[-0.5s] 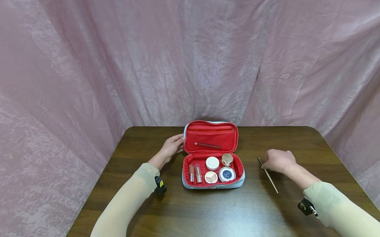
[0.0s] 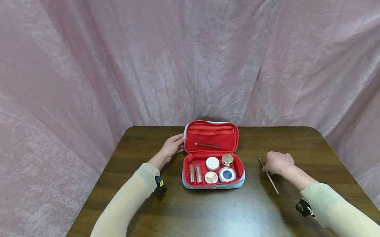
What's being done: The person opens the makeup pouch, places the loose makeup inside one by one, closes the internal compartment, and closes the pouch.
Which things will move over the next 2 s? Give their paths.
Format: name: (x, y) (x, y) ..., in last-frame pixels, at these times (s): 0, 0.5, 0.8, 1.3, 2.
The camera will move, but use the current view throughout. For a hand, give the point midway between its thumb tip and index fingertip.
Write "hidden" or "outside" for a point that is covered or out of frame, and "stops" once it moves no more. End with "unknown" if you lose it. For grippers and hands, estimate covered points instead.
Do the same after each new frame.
white-handled makeup brush: (268, 175) (269, 175) (271, 175) (267, 158) (249, 130)
right hand: (265, 171) (265, 170) (265, 168) (262, 152) (249, 127)

